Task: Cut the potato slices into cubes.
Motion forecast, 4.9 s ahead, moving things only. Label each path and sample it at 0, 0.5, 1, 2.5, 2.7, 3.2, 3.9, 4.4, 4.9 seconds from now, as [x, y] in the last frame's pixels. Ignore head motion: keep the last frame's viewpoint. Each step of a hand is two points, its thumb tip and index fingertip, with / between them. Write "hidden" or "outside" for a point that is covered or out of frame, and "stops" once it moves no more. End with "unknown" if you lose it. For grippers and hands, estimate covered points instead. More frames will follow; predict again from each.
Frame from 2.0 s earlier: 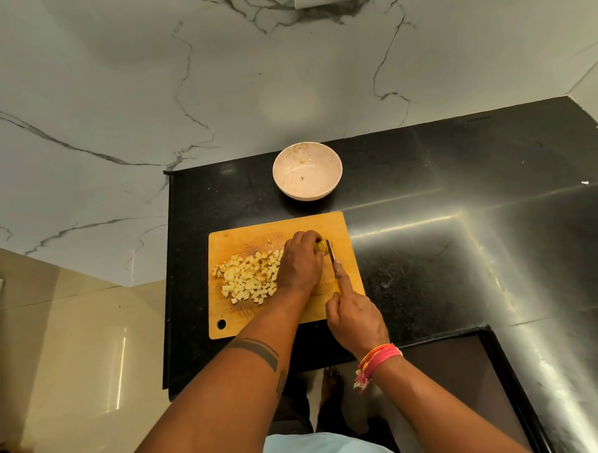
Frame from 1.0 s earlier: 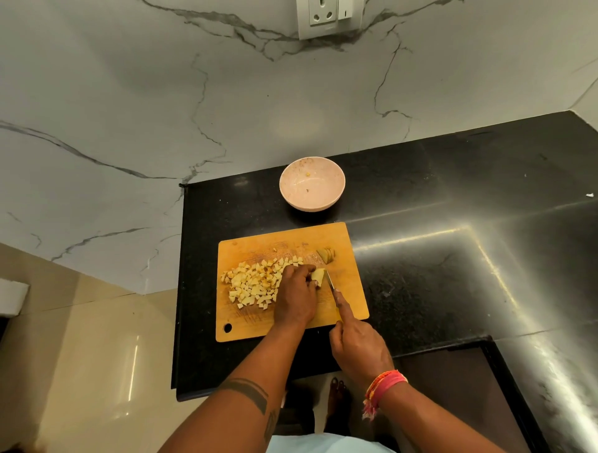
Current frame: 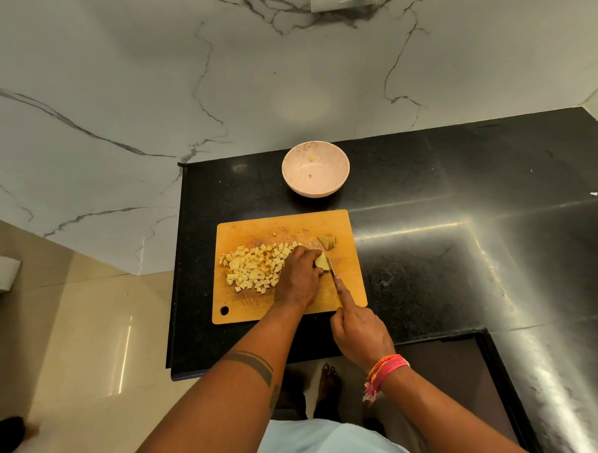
small kitchen knife with yellow handle: [335, 278] [328, 267] [335, 287] [328, 283] [334, 290] [342, 279] [330, 280] [322, 271] [321, 274]
left hand: [321, 268]/[318, 250] [317, 266]/[317, 252] [319, 266]/[317, 253] [313, 263]/[313, 258] [310, 259]/[312, 252] [317, 266]/[317, 249] [314, 267]/[313, 251] [314, 265]/[313, 255] [309, 268]/[308, 254]
right hand: [339, 309]/[341, 272] [331, 297]/[332, 260] [340, 324]/[344, 283] [335, 319]/[335, 279] [340, 329]/[342, 286] [345, 309]/[348, 272] [333, 311]/[336, 273] [327, 310]/[330, 271] [325, 310]/[328, 270]

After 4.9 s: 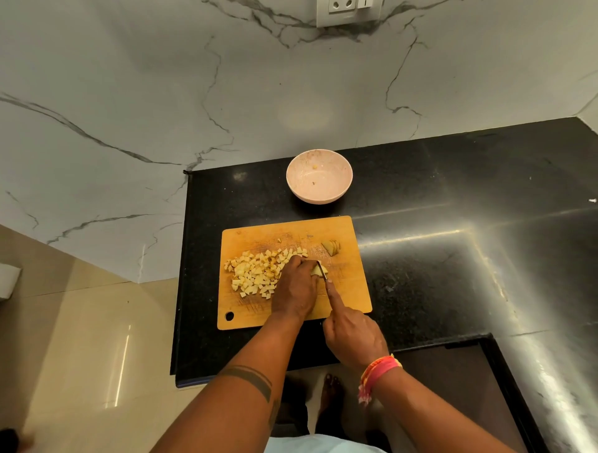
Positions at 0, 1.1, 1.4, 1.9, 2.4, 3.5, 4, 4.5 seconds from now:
small kitchen knife with yellow handle: [326, 279] [320, 277] [327, 293] [317, 279] [338, 281] [349, 262] [342, 284] [332, 280]
potato slice: hidden hidden hidden hidden hidden [331, 245] [324, 273] [323, 273]
left hand: [314, 273]/[313, 259] [311, 269]/[310, 261] [313, 271]/[312, 262] [306, 271]/[307, 264] [307, 265]/[304, 258] [331, 248]/[332, 236] [322, 278]/[324, 264] [322, 277]/[320, 264]
right hand: [331, 315]/[333, 275] [323, 313]/[325, 275] [336, 332]/[337, 290] [322, 316]/[323, 277] [341, 319]/[346, 279] [349, 294]/[354, 258] [343, 316]/[347, 279] [335, 311]/[338, 275]

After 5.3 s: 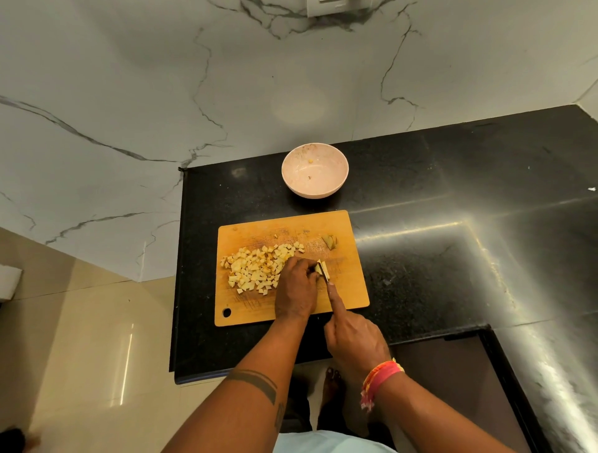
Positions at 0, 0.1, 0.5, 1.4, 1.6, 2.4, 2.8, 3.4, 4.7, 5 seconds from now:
small kitchen knife with yellow handle: [327, 281] [324, 278] [332, 295] [334, 284] [328, 281] [322, 282] [324, 293] [316, 282] [345, 254] [349, 254]
left hand: [314, 270]/[314, 262] [313, 269]/[313, 263] [313, 268]/[314, 259] [316, 273]/[314, 257] [314, 272]/[314, 261] [311, 272]/[310, 261] [312, 272]/[310, 262] [306, 272]/[306, 269] [333, 239]/[329, 228] [328, 241]/[330, 227]
right hand: [332, 319]/[335, 278] [329, 313]/[330, 274] [337, 335]/[339, 291] [338, 318]/[341, 279] [331, 314]/[334, 275] [325, 318]/[328, 278] [330, 336]/[332, 292] [323, 322]/[324, 280] [341, 288]/[352, 251] [345, 290]/[355, 252]

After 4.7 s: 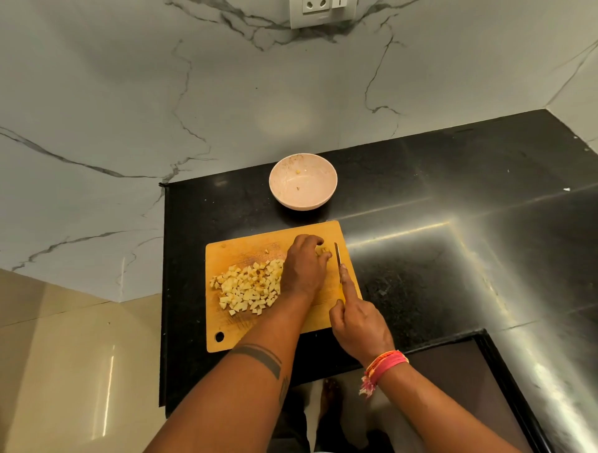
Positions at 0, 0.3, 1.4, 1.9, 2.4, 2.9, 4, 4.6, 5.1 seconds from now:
small kitchen knife with yellow handle: [341, 267] [345, 267] [331, 289] [329, 291] [326, 291] [330, 302] [340, 308] [342, 287] [338, 291]
potato slice: [320, 250] [323, 250] [318, 281] [317, 281] [317, 281] [318, 280] [319, 281] [319, 272] [318, 272]
left hand: [327, 251]/[322, 240] [322, 253]/[323, 238] [315, 286]/[314, 271] [312, 285]/[313, 273] [312, 286]/[311, 276] [310, 284]/[311, 275] [311, 283]/[310, 275] [319, 275]/[309, 260] [312, 275]/[311, 259]
right hand: [339, 303]/[347, 263] [343, 304]/[351, 264] [336, 326]/[335, 283] [337, 330]/[333, 287] [335, 328]/[333, 286] [340, 344]/[337, 299] [350, 348]/[344, 302] [349, 320]/[345, 280] [346, 325]/[340, 284]

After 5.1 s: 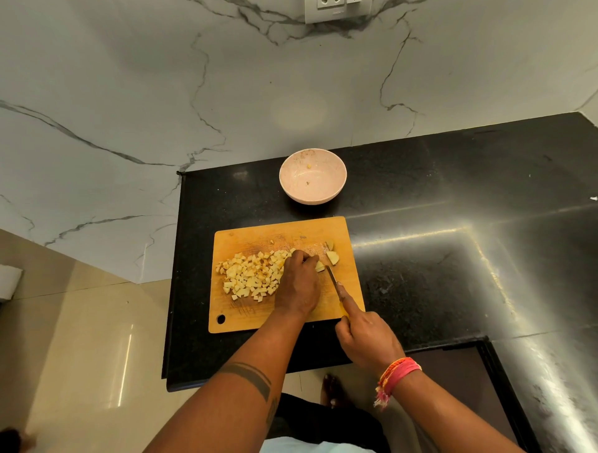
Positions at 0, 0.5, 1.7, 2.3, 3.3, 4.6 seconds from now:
small kitchen knife with yellow handle: [336, 286] [320, 271] [323, 291] [337, 273] [358, 268] [333, 276]
potato slice: [333, 258] [333, 258] [333, 258] [333, 258] [334, 256] [327, 272]
left hand: [313, 269]/[314, 253] [312, 266]/[311, 262] [306, 264]/[303, 261] [300, 263]/[305, 255] [341, 258]/[334, 246] [324, 271]/[323, 262]
right hand: [341, 319]/[339, 279] [323, 301]/[323, 265] [331, 331]/[330, 287] [341, 309]/[344, 270] [356, 301]/[361, 264] [338, 310]/[337, 270]

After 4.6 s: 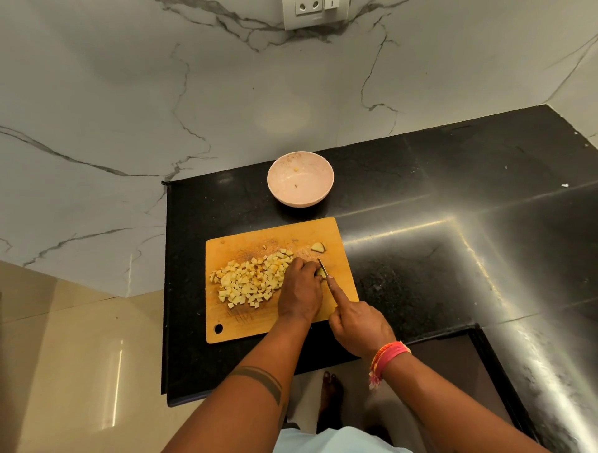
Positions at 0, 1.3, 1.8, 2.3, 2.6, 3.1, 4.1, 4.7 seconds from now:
small kitchen knife with yellow handle: [328, 277] [334, 291] [327, 289] [345, 285] [338, 286] [322, 277] [324, 294] [306, 293]
left hand: [318, 272]/[317, 264] [315, 273]/[314, 266] [313, 273]/[313, 269] [328, 270]/[316, 262] [315, 272]/[313, 258] [314, 271]/[312, 263] [310, 272]/[308, 267] [294, 258]/[299, 249]
right hand: [335, 310]/[332, 271] [345, 329]/[340, 287] [339, 327]/[333, 285] [352, 318]/[350, 278] [341, 320]/[339, 280] [327, 311]/[325, 272] [333, 335]/[331, 291] [309, 326]/[309, 285]

